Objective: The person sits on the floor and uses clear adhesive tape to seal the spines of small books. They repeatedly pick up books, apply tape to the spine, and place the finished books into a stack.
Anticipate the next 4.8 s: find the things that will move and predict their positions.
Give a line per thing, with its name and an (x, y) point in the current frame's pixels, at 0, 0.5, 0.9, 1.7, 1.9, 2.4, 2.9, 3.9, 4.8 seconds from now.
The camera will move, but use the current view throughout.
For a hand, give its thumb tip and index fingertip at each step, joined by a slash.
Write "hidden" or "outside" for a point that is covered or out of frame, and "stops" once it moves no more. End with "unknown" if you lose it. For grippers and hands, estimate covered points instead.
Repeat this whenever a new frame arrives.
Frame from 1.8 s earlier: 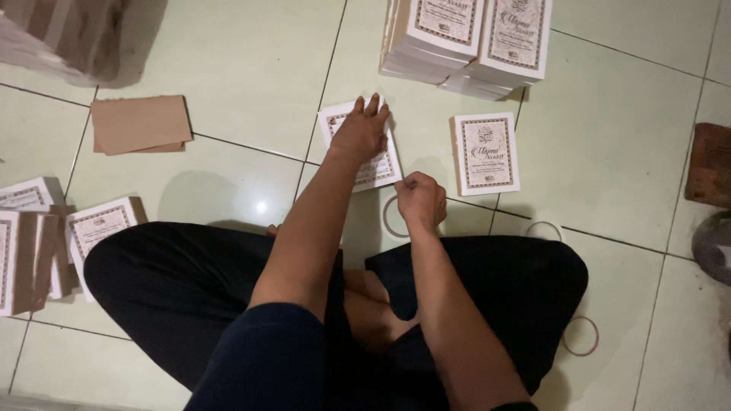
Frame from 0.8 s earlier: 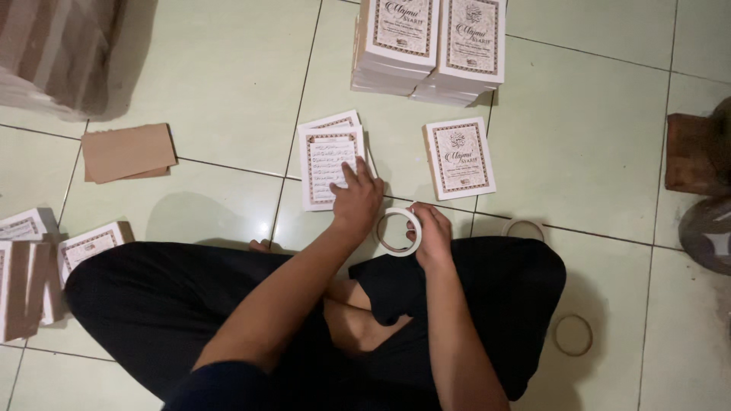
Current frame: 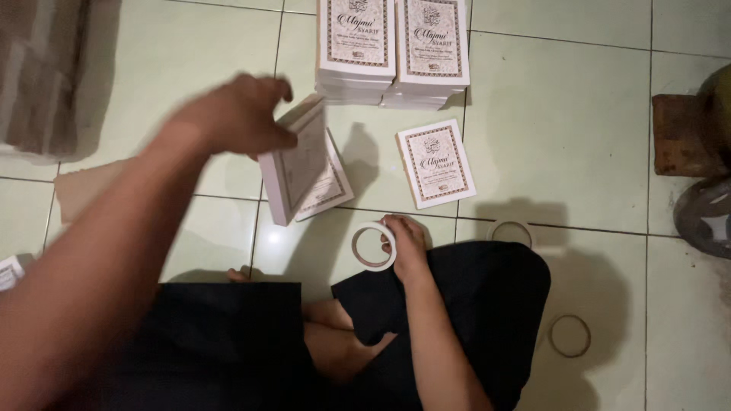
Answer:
white tape roll: (373, 247) (370, 247) (366, 246) (365, 244) (364, 246) (366, 247) (367, 248) (311, 269) (309, 260)
small Majmu Syarif book: (295, 160) (445, 13) (438, 27) (438, 29) (436, 31) (436, 35) stops
left hand: (287, 139)/(285, 104) (409, 50)/(396, 30) (420, 58)/(417, 26) (414, 88)/(426, 32) (447, 94)/(497, 70) (467, 86)/(452, 91) (481, 99)/(453, 104) (293, 254)/(296, 248) (256, 154)/(258, 158)
right hand: (387, 218)/(384, 221) (383, 221)/(379, 223) (380, 221)/(377, 222) (377, 221)/(375, 222) (374, 220)/(372, 225) (375, 223)/(371, 228) (376, 224)/(373, 230) (306, 252)/(306, 246) (313, 238)/(313, 237)

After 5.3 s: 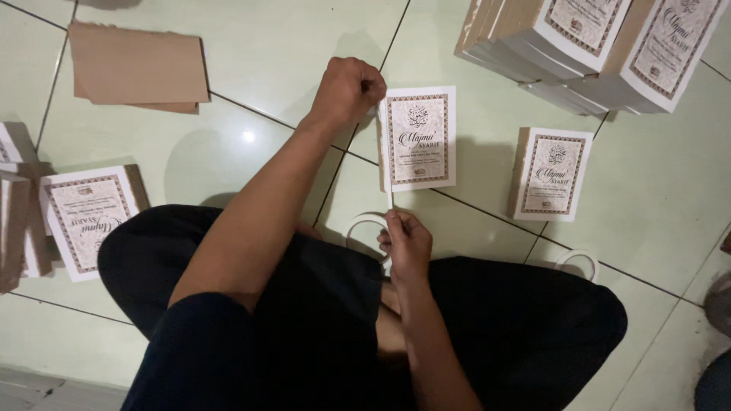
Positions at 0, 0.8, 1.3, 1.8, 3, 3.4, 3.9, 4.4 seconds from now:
white tape roll: (369, 237) (367, 235) (367, 234) (367, 234) (368, 237) (369, 230) (392, 250) (447, 254)
left hand: (372, 94)/(381, 100) (364, 93)/(377, 101) (365, 94)/(377, 103) (368, 92)/(381, 100) (391, 191)/(396, 150) (390, 192)/(398, 151) (399, 166)/(395, 132) (424, 183)/(382, 150)
right hand: (391, 212)/(387, 217) (390, 209)/(387, 211) (390, 207)/(388, 209) (388, 208)/(387, 209) (389, 197)/(387, 210) (390, 196)/(388, 203) (413, 219)/(406, 224) (469, 236)/(468, 236)

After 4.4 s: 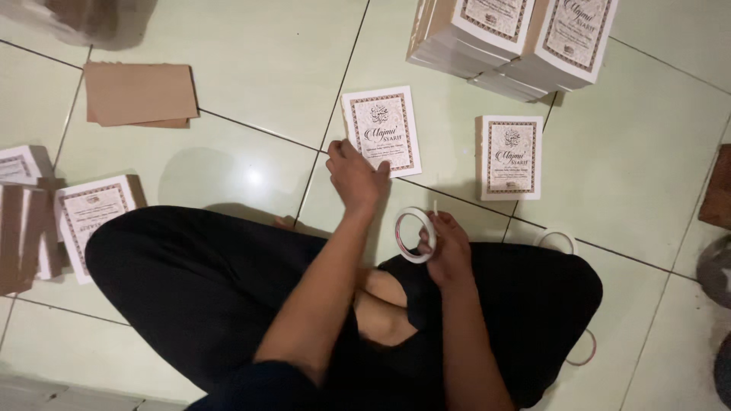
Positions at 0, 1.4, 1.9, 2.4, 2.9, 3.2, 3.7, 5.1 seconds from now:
white tape roll: (416, 234) (435, 233) (413, 239) (397, 243) (395, 230) (384, 227) stops
small Majmu Syarif book: (382, 132) (387, 171) (379, 152) stops
left hand: (385, 169)/(345, 144) (381, 235)/(407, 181) (402, 211)/(406, 170) (403, 196)/(412, 193) (391, 110)/(400, 117) (388, 112)/(395, 115) (388, 114)/(395, 113) (396, 111)/(401, 109)
right hand: (433, 216)/(433, 215) (455, 216)/(454, 215) (417, 226)/(416, 221) (403, 209)/(399, 210) stops

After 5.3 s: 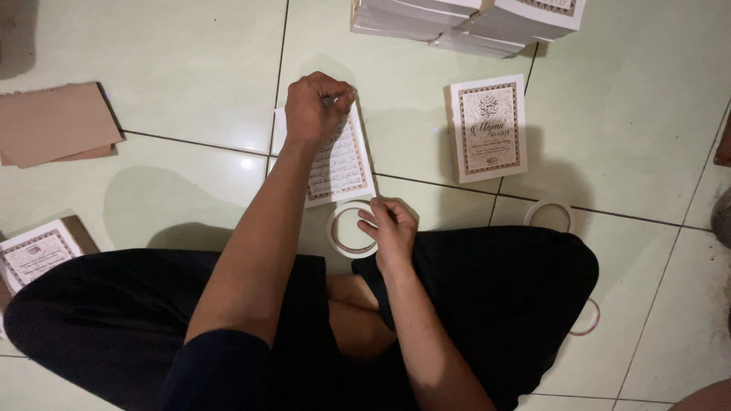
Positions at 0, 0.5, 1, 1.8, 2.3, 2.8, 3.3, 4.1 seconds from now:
white tape roll: (354, 229) (354, 231) (354, 230) (350, 236) (370, 244) (370, 242) (364, 231) outside
small Majmu Syarif book: (330, 154) (330, 154) (330, 154) (324, 152) (322, 160) (304, 138) (365, 56) outside
left hand: (349, 96)/(355, 93) (349, 96)/(355, 92) (349, 96)/(359, 76) (383, 187)/(374, 174) (362, 170)/(362, 120) (287, 137)/(308, 105) unknown
right hand: (375, 200)/(375, 205) (374, 199)/(376, 207) (373, 196)/(372, 203) (363, 202)/(363, 205) (383, 214)/(384, 219) (384, 211)/(387, 216) (383, 204)/(384, 205) outside

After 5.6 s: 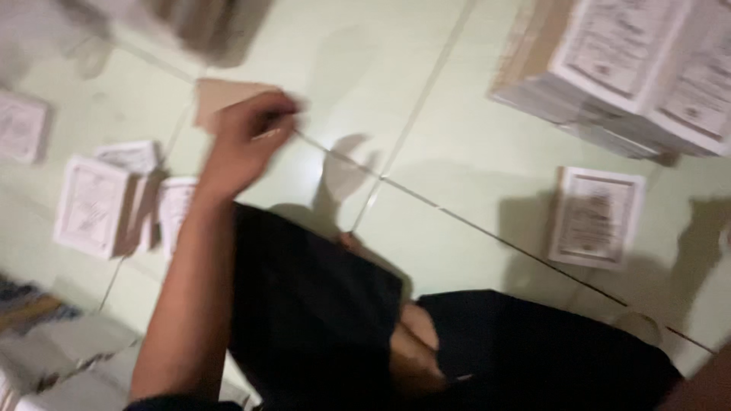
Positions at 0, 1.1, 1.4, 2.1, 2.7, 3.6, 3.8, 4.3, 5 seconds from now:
white tape roll: hidden (121, 196) (131, 191) (216, 170) (451, 247) (551, 249) (534, 245) (540, 238) (515, 222)
bundle of three small books: (101, 208) (101, 208) (103, 214) (91, 227) (370, 211) (476, 224) (465, 244) (438, 244) (427, 234)
left hand: (290, 122)/(294, 106) (2, 274)/(64, 264) (82, 237)/(114, 242) (65, 267)/(69, 266) (319, 244)/(311, 216) (433, 243)/(442, 178) (427, 255)/(448, 211) (398, 257)/(420, 210) (401, 253)/(414, 203)
right hand: (656, 228)/(705, 204) (40, 192)/(98, 161) (56, 205)/(111, 174) (178, 147)/(193, 156) (487, 210)/(475, 200) (511, 277)/(566, 226) (577, 259)/(571, 224) (502, 245)/(542, 211) (436, 282)/(461, 209)

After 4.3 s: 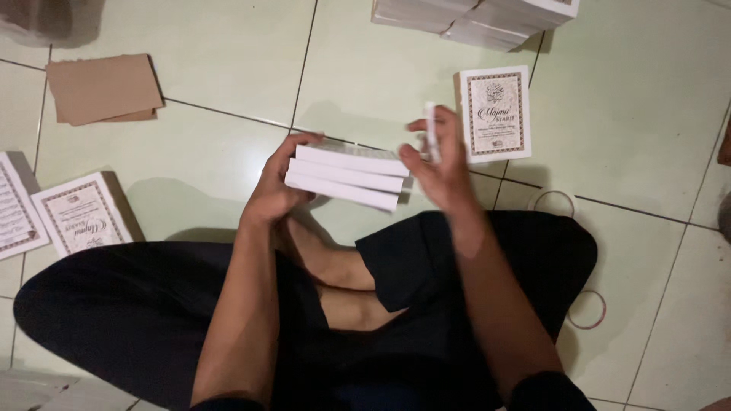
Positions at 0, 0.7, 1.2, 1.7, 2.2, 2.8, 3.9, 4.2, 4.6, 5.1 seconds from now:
white tape roll: (432, 137) (407, 130) (369, 163) (428, 159) (421, 180) (431, 230) (394, 237) (387, 236) (304, 140) (422, 168)
bundle of three small books: (347, 176) (334, 172) (329, 195) (356, 171) (349, 124) (313, 130) stops
small Majmu Syarif book: (83, 218) (83, 218) (83, 218) (83, 218) (83, 218) (83, 218) (103, 213) (69, 179) (166, 151) (353, 166)
left hand: (310, 198)/(317, 145) (317, 197)/(315, 143) (307, 210)/(301, 147) (340, 186)/(341, 171) (337, 131)/(320, 132) (247, 143)/(232, 116) (106, 247)/(96, 251) (55, 206)/(34, 193) (86, 175)/(138, 158) (326, 84)/(319, 35)
right hand: (399, 153)/(428, 112) (355, 213)/(357, 133) (350, 227)/(367, 156) (384, 183)/(431, 135) (403, 128)/(441, 133) (432, 224)/(441, 195) (398, 226)/(396, 204) (386, 228)/(386, 202) (271, 193)/(298, 113) (396, 183)/(410, 156)

